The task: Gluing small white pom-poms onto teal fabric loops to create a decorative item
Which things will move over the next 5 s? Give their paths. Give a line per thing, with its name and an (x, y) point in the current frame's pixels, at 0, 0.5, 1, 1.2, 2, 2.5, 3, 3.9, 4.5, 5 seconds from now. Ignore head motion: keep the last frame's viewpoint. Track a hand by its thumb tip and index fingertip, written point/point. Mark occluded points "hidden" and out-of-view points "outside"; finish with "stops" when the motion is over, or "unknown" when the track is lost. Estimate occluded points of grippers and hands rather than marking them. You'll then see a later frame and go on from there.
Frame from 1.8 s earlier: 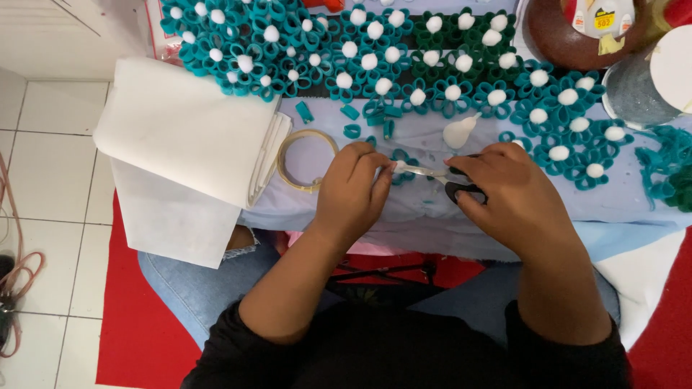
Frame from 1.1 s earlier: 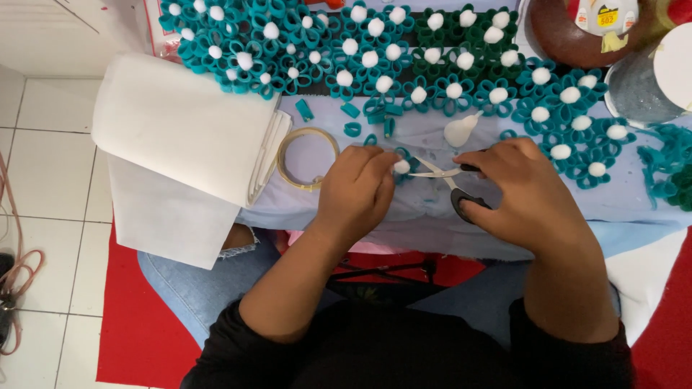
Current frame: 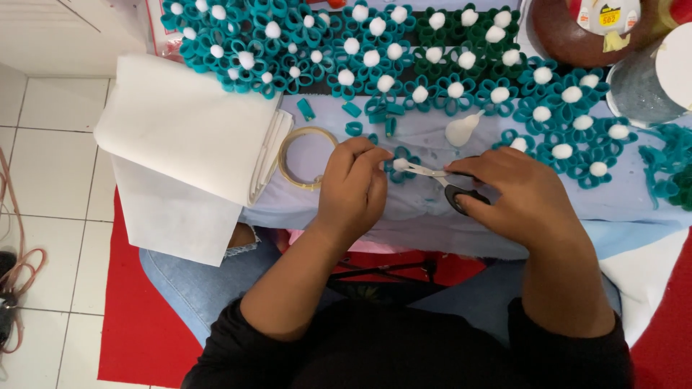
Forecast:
black-handled scissors: (446, 178) (468, 177) (615, 126) outside outside outside outside outside (677, 133) (678, 132)
teal loop flower with white pom-pom: (401, 164) (414, 147) (617, 40) outside outside outside outside (685, 81) (658, 84) (655, 82)
left hand: (380, 167)/(389, 154) (376, 165)/(378, 155) (391, 173)/(395, 164) (394, 173)/(399, 163) (397, 166)/(401, 156) (397, 168)/(403, 157) (398, 162)/(411, 165) (396, 169)/(405, 160) stops
right hand: (460, 201)/(450, 167) (478, 195)/(466, 163) (609, 150)/(626, 111) outside outside outside (685, 87)/outside outside (664, 154)/(690, 121) (663, 152)/(690, 120)

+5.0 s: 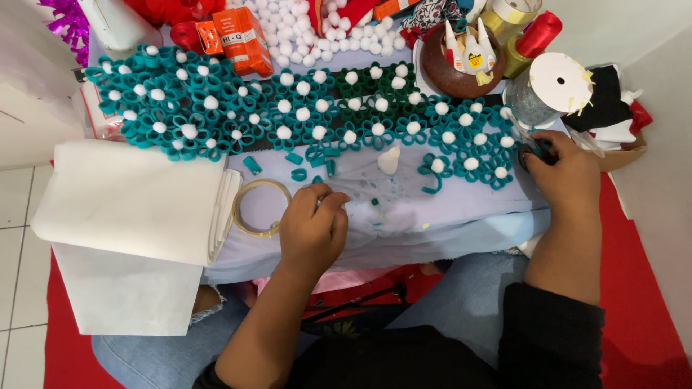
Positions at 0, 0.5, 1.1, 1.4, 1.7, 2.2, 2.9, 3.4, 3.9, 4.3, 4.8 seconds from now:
black-handled scissors: (532, 145) (531, 146) (542, 147) (537, 145) (548, 146) (544, 126) (514, 129) (524, 127) (536, 149) (419, 214) (406, 200)
left hand: (338, 207)/(345, 198) (339, 207)/(344, 198) (337, 206)/(344, 199) (337, 206)/(344, 200) (338, 208)/(344, 199) (339, 207)/(346, 200) (337, 208)/(344, 202) (337, 210)/(342, 201) (338, 209)/(342, 200) (320, 201)/(338, 195) (318, 198)/(331, 190)
right hand: (528, 160)/(536, 136) (525, 165)/(536, 139) (544, 166)/(551, 143) (536, 164)/(546, 141) (545, 161)/(554, 138) (534, 149)/(551, 119) (513, 152)/(523, 120) (521, 143)/(533, 115) (523, 165)/(545, 137) (422, 226)/(416, 203) (413, 210)/(416, 195)

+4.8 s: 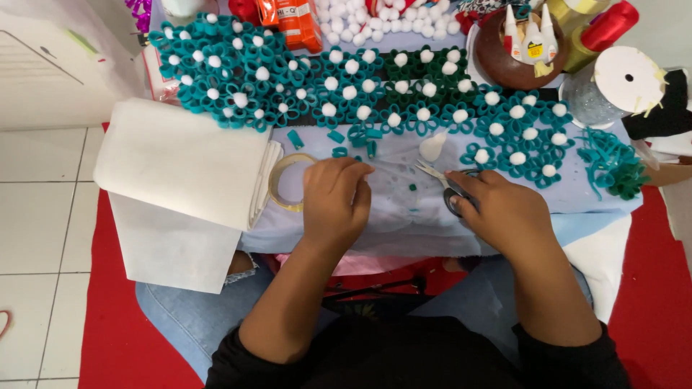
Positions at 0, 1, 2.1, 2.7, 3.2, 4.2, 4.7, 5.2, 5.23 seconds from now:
teal fabric loop: (357, 159) (354, 167) hidden hidden hidden (373, 183) stops
teal fabric loop: (371, 149) (371, 149) (374, 179) (381, 176) (385, 180) (383, 174) (380, 172) (378, 178) (378, 178)
left hand: (359, 174)/(373, 167) (342, 171)/(358, 159) (367, 178)/(364, 153) (375, 178)/(369, 170) (380, 180)/(378, 173) (367, 186)/(376, 154) stops
right hand: (453, 197)/(457, 182) (358, 181)/(368, 174) (385, 181)/(388, 183) (386, 179)/(389, 169) (392, 178)/(391, 174) (389, 172)/(398, 169) (380, 177)/(393, 172) stops

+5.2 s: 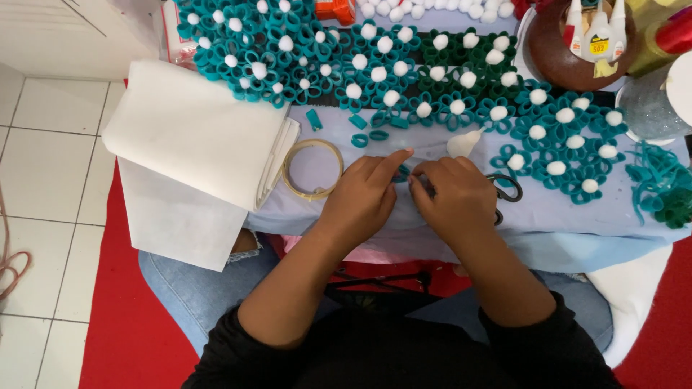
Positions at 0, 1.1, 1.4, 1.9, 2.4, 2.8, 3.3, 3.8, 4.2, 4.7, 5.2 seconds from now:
small white glue bottle: (463, 144) (465, 143) (450, 171) (445, 187) (443, 189) (449, 183) (444, 183) (444, 182) (446, 183) (444, 184) (453, 178)
left hand: (392, 180)/(408, 148) (394, 189)/(407, 154) (391, 190)/(408, 156) (389, 194)/(407, 156) (398, 193)/(407, 155) (393, 192)/(405, 155) (393, 192)/(406, 155) (393, 192)/(406, 154) (392, 192)/(406, 155) (392, 191)/(406, 155) (393, 193)/(401, 176)
right hand: (409, 168)/(420, 170) (456, 147)/(475, 142) (454, 189)/(456, 169) (448, 188)/(449, 181) (449, 193)/(448, 184) (456, 186)/(452, 177) (451, 187)/(450, 176) (449, 188)/(448, 175) (451, 187)/(448, 175) (449, 187)/(447, 177) (457, 189)/(455, 169)

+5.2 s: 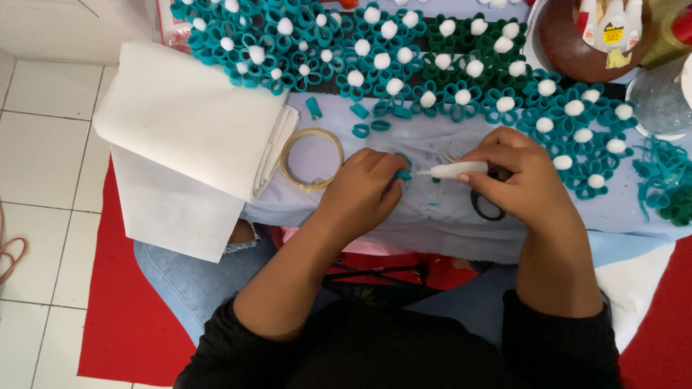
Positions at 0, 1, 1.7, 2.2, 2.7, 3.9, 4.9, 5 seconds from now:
small white glue bottle: (457, 170) (451, 166) (453, 155) (451, 157) (457, 154) (451, 142) (422, 141) (421, 141)
left hand: (395, 184)/(404, 167) (393, 168)/(402, 153) (392, 157)/(404, 143) (393, 157)/(403, 146) (393, 158)/(403, 145) (396, 155)/(392, 139) stops
right hand: (462, 180)/(460, 160) (456, 177)/(457, 159) (457, 157)/(458, 155) (453, 158)/(455, 156) (463, 153)/(462, 151) (452, 145)/(465, 140) (425, 149)/(435, 142) (425, 150)/(433, 142)

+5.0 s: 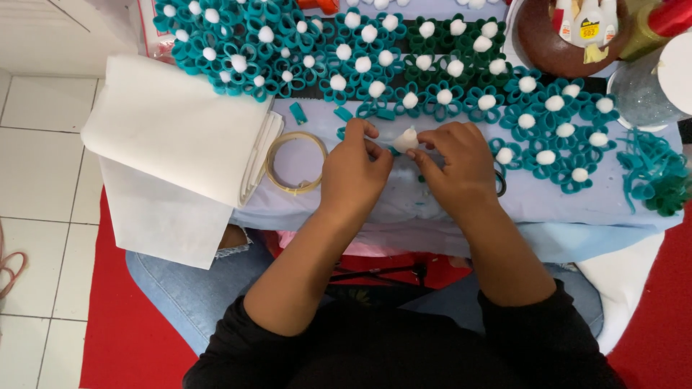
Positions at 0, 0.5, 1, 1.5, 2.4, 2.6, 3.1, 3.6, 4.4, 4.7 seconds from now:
small white glue bottle: (407, 140) (440, 130) (428, 134) (430, 138) (413, 165) (415, 172) (412, 173) (412, 173) (427, 167) (421, 170)
left hand: (383, 155)/(375, 140) (386, 150)/(381, 140) (391, 168)/(393, 159) (382, 167)/(392, 147) (375, 164)/(385, 145) (375, 165)/(386, 146) (378, 166)/(391, 143) (380, 163)/(393, 136) stops
right hand: (411, 149)/(418, 141) (435, 143)/(450, 135) (431, 142)/(439, 136) (429, 151)/(443, 143) (423, 174)/(427, 169) (424, 176)/(427, 172) (419, 167)/(416, 161) (419, 165)/(416, 162) (434, 164)/(431, 159) (429, 168)/(428, 163)

